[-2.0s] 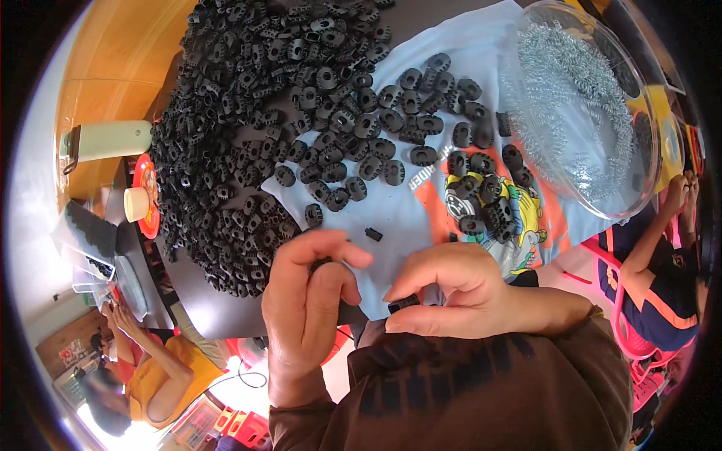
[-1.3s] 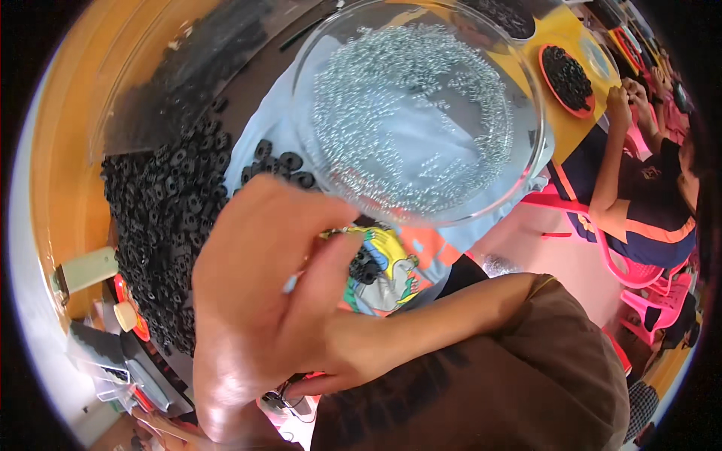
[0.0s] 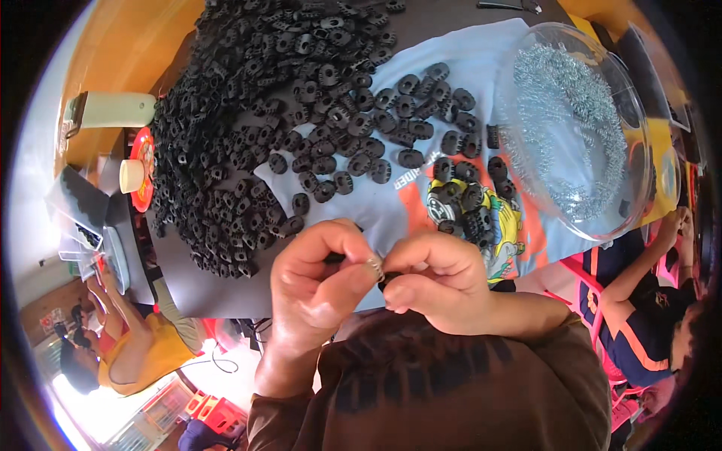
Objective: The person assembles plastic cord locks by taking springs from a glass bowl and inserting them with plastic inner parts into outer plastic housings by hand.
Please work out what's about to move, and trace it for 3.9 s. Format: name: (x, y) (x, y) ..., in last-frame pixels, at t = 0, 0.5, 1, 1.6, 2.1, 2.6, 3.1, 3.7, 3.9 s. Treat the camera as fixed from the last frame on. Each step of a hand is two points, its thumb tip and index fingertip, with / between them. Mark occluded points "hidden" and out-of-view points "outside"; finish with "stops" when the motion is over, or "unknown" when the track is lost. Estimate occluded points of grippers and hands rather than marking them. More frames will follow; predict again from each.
black oval cord lock housing: (389, 281) (381, 283) (377, 285) (369, 286) stops
small metal spring: (376, 268) (372, 274) (364, 278) (351, 279) (358, 290) stops
left hand: (369, 272)/(360, 263) (368, 275)/(360, 267) (361, 282)/(360, 268) (348, 281)/(340, 267) (343, 293)/(346, 277) (338, 308)/(344, 278) (314, 300)/(320, 257) (329, 289)/(328, 271) (326, 293)/(336, 272)
right hand: (386, 293)/(378, 276) (381, 295)/(372, 283) (381, 292)/(364, 275) (375, 298)/(360, 278) (370, 300)/(362, 283) stops

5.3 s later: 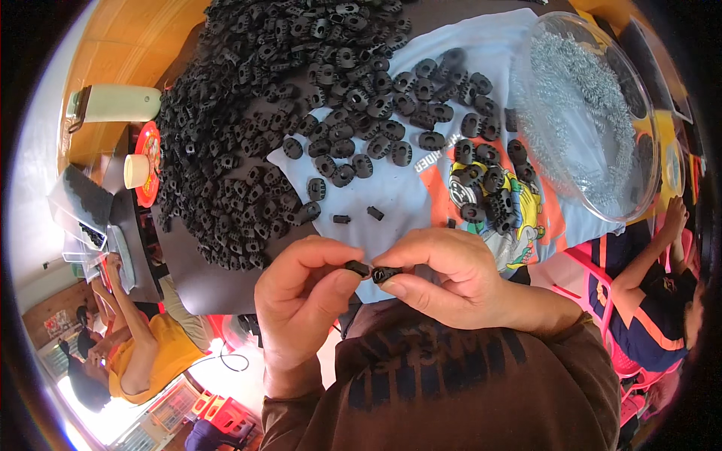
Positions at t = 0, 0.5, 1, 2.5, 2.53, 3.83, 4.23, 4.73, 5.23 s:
black oval cord lock housing: (385, 274) (388, 275) (386, 268) (298, 97) (281, 47) hidden hidden hidden hidden
black oval cord lock housing: (362, 166) (362, 166) (362, 166) (362, 166) (362, 166) (362, 166) (363, 165) (352, 183) (367, 252)
small black plastic plunger: (357, 267) (372, 270) (378, 267) hidden hidden hidden hidden hidden hidden
small black plastic plunger: (341, 219) (341, 219) (341, 219) (341, 219) (341, 219) (290, 253) hidden hidden hidden
left hand: (353, 276)/(352, 253) (365, 275)/(365, 259) (361, 275)/(372, 254) (310, 120)/(278, 48) (291, 76)/(257, 17) (279, 257)/(294, 234) (355, 179)/(350, 165) (360, 190)/(344, 178) (357, 255)/(338, 238)
right hand: (387, 287)/(383, 267) (387, 286)/(386, 270) (386, 280)/(388, 265) (402, 274)/(378, 263) (400, 278)/(377, 264) (385, 304)/(380, 296) (384, 315)/(383, 303) (383, 315)/(378, 300) (386, 276)/(375, 244)

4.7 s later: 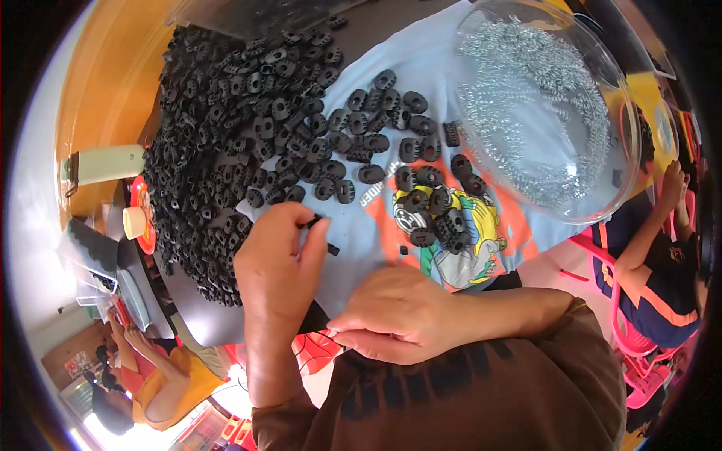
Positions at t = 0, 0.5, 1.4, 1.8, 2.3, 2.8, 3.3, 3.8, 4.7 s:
black oval cord lock housing: (312, 221) (324, 287) (321, 329) hidden hidden hidden (322, 326) hidden hidden
left hand: (320, 227)/(304, 218) (318, 289)/(297, 278) (541, 178)/(547, 164) (534, 172)/(529, 160) (534, 164)/(530, 151) (542, 173)/(540, 163) (548, 166)/(547, 154) (574, 209)/(565, 203) (584, 198)/(587, 192)
right hand: (348, 340)/(339, 328) (338, 309)/(326, 282) (326, 337)/(311, 315) (327, 340)/(314, 319) (326, 338)/(316, 315) (327, 341)/(320, 318) (332, 339)/(323, 320) (372, 341)/(344, 327) (385, 318)/(361, 317)

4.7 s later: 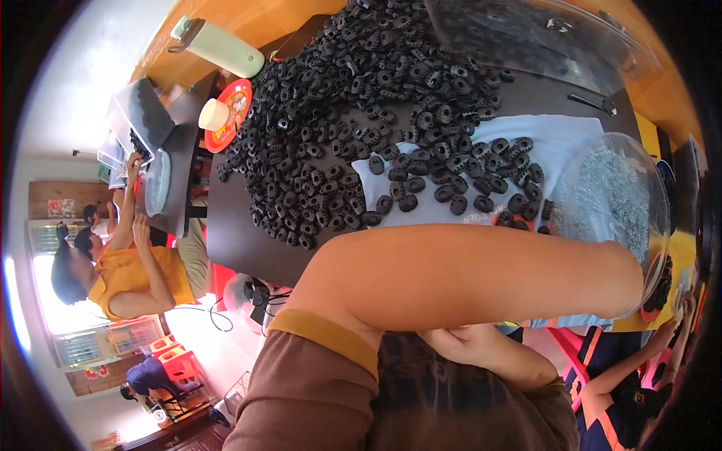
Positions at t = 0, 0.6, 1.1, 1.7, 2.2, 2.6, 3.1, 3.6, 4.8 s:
black oval cord lock housing: hidden hidden hidden hidden (382, 304) (398, 301) (413, 294) (409, 297) (443, 292)
small metal spring: hidden hidden hidden hidden hidden hidden (394, 287) (400, 295) (443, 292)
left hand: (600, 305)/(603, 302) (606, 276)/(610, 268) (588, 286)/(593, 279) (589, 276)/(597, 270) (612, 257)/(617, 251) (597, 260)/(573, 246) (386, 290)/(386, 282) (392, 295)/(395, 287) (355, 294)/(363, 245)
right hand: (422, 320)/(407, 310) (399, 317)/(398, 292) (387, 320)/(377, 295) (390, 322)/(381, 290) (385, 319)/(385, 303) (400, 317)/(394, 296) (410, 305)/(411, 285) (408, 307)/(409, 289) (432, 306)/(434, 281)

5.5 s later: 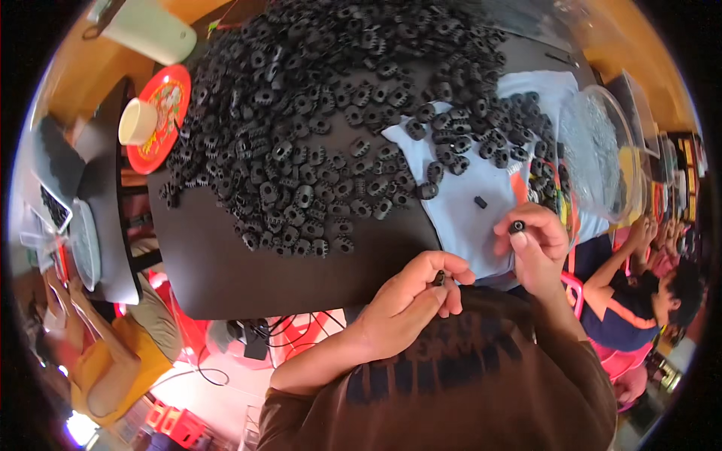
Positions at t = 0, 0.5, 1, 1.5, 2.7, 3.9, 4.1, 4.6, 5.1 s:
black oval cord lock housing: (518, 227) (506, 242) (503, 276) (523, 277) (537, 283) (517, 253) (521, 234) hidden hidden
black oval cord lock housing: (487, 149) (487, 149) (487, 149) (487, 149) (487, 149) (487, 149) (487, 149) (487, 149) (508, 173)
small metal spring: (518, 225) (505, 241) (500, 275) hidden hidden hidden hidden hidden hidden
small black plastic plunger: (439, 278) (466, 280) (500, 282) (522, 274) hidden hidden hidden hidden hidden
left hand: (445, 289)/(464, 267) (445, 291)/(455, 276) (492, 292)/(501, 265) (513, 278)/(528, 252) (518, 282)/(550, 253) (500, 266)/(526, 233) (509, 244)/(529, 202) unknown
right hand: (514, 238)/(512, 218) (507, 252)/(501, 231) (502, 287)/(502, 269) (523, 295)/(528, 274) (539, 295)/(537, 280) (527, 253)/(514, 251) (523, 253)/(503, 251) (507, 279)/(503, 264) (493, 284)/(495, 271)

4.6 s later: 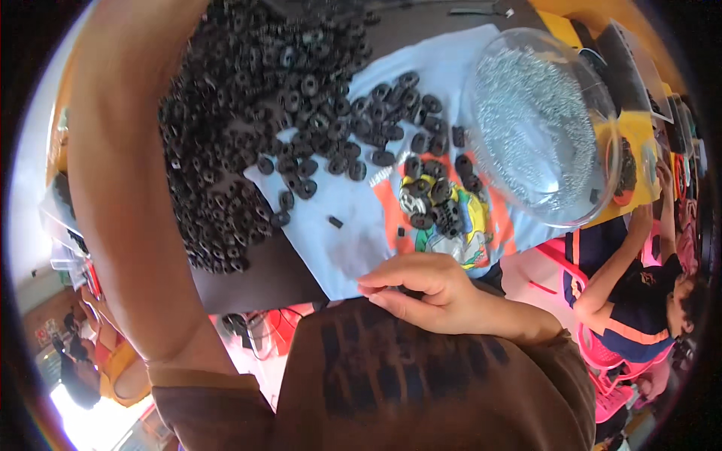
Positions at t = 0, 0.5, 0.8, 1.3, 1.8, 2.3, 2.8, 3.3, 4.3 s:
black oval cord lock housing: (337, 165) (352, 189) (362, 206) (393, 254) (373, 281) (367, 288) (362, 285) (376, 279) (333, 296)
right hand: (379, 301)/(367, 286) (367, 304)/(358, 293) (382, 287)/(370, 268) (393, 272)/(392, 248) (378, 299)/(380, 278) (370, 303)/(369, 288) (367, 297)/(363, 280) (376, 297)/(376, 275) (335, 308)/(328, 289)

